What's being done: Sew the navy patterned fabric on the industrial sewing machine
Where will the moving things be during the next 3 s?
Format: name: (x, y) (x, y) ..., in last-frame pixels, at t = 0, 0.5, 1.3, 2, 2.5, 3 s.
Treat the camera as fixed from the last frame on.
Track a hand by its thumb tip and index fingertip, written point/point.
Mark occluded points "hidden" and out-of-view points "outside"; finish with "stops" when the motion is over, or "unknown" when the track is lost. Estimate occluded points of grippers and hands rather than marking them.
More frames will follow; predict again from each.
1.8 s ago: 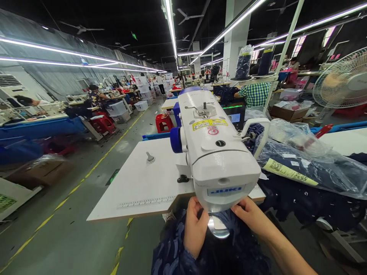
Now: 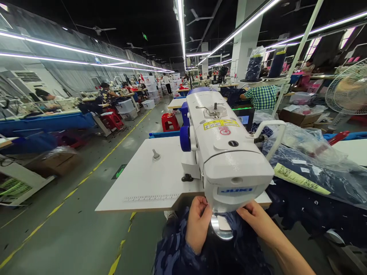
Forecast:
navy patterned garment: (213, 250) (208, 251) (207, 268) outside outside outside
left hand: (213, 202)/(209, 203) (204, 201)/(202, 206) (207, 215)/(205, 220) unknown
right hand: (235, 204)/(232, 203) (232, 205)/(225, 194) (249, 230)/(254, 234) (244, 252)/(237, 247) (223, 269)/(213, 270) (246, 267)/outside

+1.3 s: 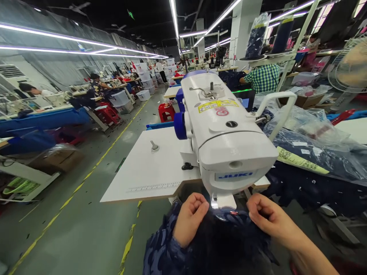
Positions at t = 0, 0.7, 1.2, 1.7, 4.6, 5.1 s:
navy patterned garment: (209, 246) (198, 265) (197, 269) (205, 260) (212, 230) (214, 231)
right hand: (248, 211)/(253, 215) (243, 229)/(236, 225) (223, 245)/(214, 247) (246, 243)/(252, 250) (237, 194)/(232, 194) (237, 198)/(226, 189)

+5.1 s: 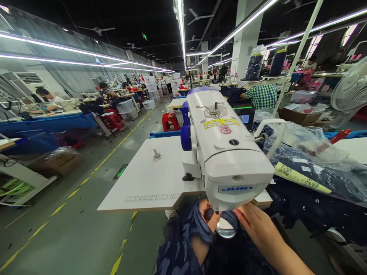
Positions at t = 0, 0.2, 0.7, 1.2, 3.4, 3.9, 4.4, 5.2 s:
navy patterned garment: (214, 249) (214, 249) (214, 249) (214, 249) (210, 247) (209, 249) (203, 258) (219, 272)
right hand: (238, 214)/(228, 203) (238, 215)/(226, 208) (225, 206)/(220, 186) (232, 202)/(223, 194) (235, 206)/(229, 199) (233, 206)/(230, 209) (233, 207)/(226, 200) (279, 235)/(274, 236)

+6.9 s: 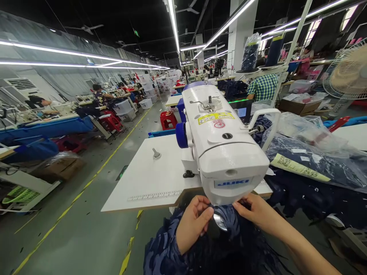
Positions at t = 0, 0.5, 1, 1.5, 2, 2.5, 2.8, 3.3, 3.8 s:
navy patterned garment: (211, 246) (211, 237) (212, 231) (216, 238) (216, 242) (215, 242) (216, 243) (216, 239) (216, 239)
left hand: (211, 206)/(209, 204) (217, 203)/(218, 200) (214, 204)/(215, 200) (218, 204)/(218, 201) (219, 205)/(218, 203) (219, 203)/(219, 203) (218, 204)/(219, 203) (215, 199)/(216, 193) (214, 199)/(214, 199)
right hand: (233, 203)/(233, 207) (236, 161)/(235, 163) unknown

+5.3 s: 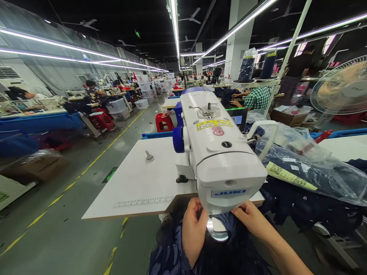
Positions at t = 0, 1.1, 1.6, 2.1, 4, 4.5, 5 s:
navy patterned garment: (209, 251) (209, 253) (205, 246) (217, 237) outside outside outside
right hand: (230, 207)/(228, 206) (229, 205)/(223, 196) (226, 208)/(225, 207) (226, 205)/(225, 204) outside (247, 244)/(236, 242) (239, 258)/(239, 256)

